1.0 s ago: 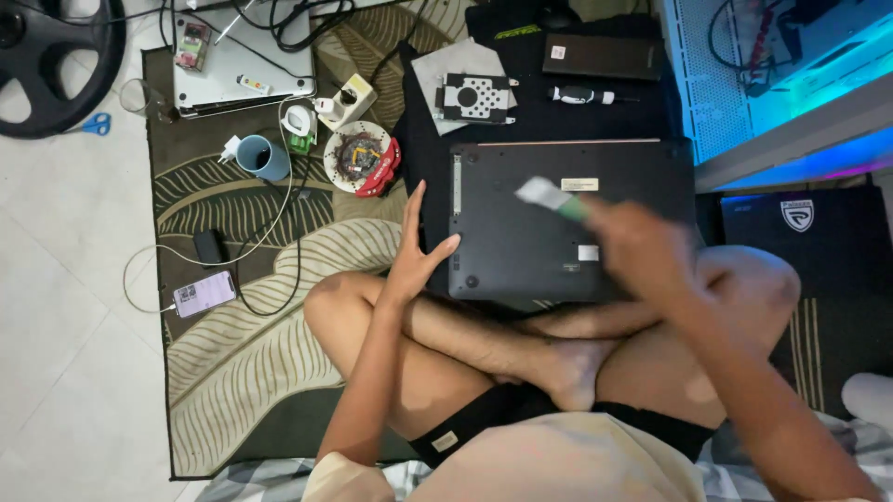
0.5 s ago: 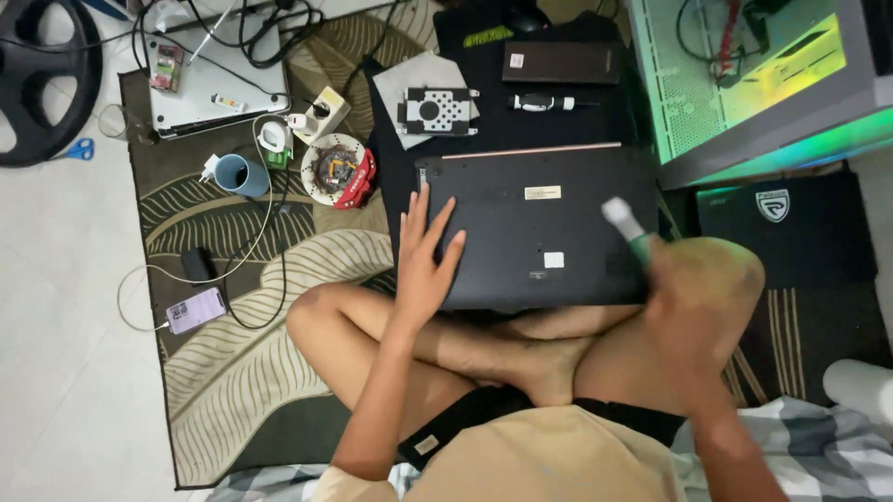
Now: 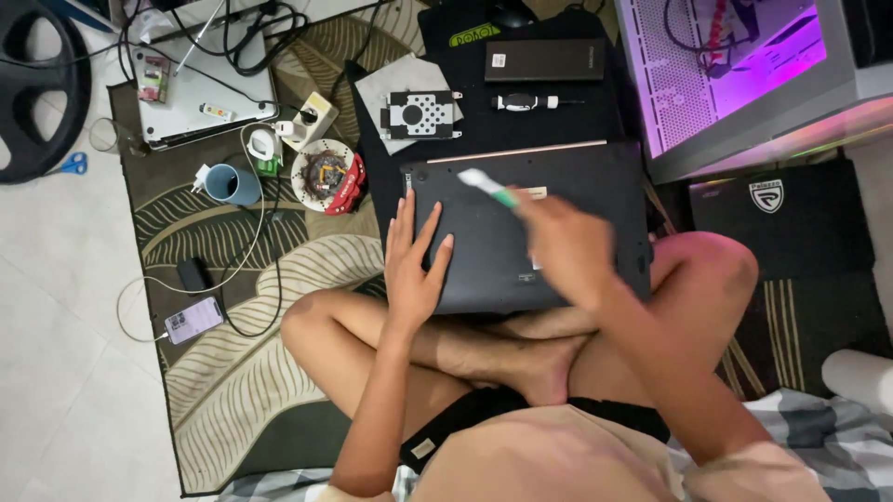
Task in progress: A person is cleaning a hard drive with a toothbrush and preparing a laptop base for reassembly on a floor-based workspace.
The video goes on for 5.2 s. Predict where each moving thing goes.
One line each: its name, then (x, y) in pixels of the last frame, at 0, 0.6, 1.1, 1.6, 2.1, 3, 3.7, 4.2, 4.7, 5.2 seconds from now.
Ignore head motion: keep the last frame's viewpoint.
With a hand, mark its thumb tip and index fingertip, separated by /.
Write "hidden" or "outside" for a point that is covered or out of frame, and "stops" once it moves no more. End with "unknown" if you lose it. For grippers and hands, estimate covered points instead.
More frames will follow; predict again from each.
green and white toothbrush: (507, 198) (654, 146) (512, 146) stops
black and white screwdriver: (529, 102) (529, 102) (529, 102) (525, 79) (428, 129) (416, 132) (445, 110) (421, 137) (413, 148) (407, 156)
left hand: (449, 237)/(440, 204) (439, 234)/(435, 206) (439, 232)/(438, 209) (447, 234)/(437, 198) (449, 220)/(419, 178) stops
right hand: (533, 216)/(531, 194) (672, 158)/(678, 149) (543, 100)/(541, 74) (526, 102)/(537, 80) (424, 148)/(440, 92) (417, 154)/(420, 98) (430, 134)/(467, 68) (410, 157)/(421, 103) (415, 164)/(409, 118) (409, 170)/(396, 135)

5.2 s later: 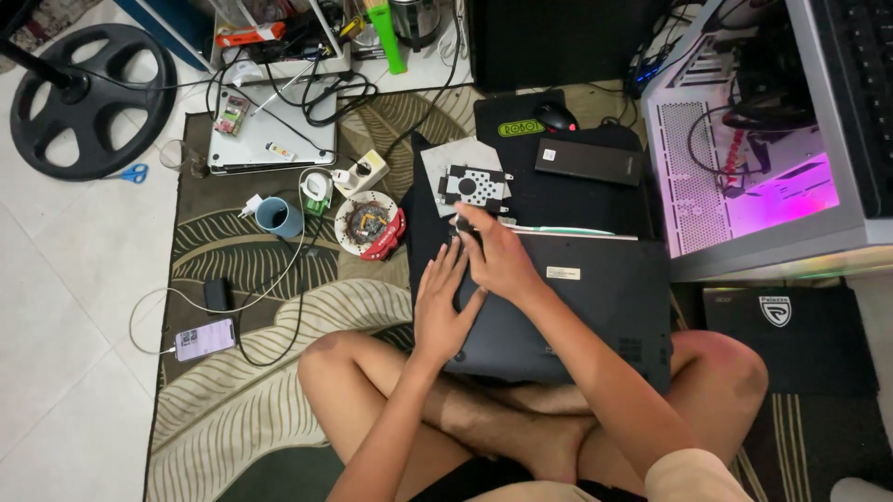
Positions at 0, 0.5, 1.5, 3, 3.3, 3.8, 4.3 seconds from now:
black and white screwdriver: (460, 223) (457, 227) (545, 196) (502, 232) (500, 230) (494, 237) (559, 216)
right hand: (459, 235)/(456, 204) (455, 238)/(453, 206) (525, 213)/(578, 172) (493, 243)/(500, 211) (495, 242)/(497, 211) (490, 247)/(488, 220) (530, 226)/(584, 196)

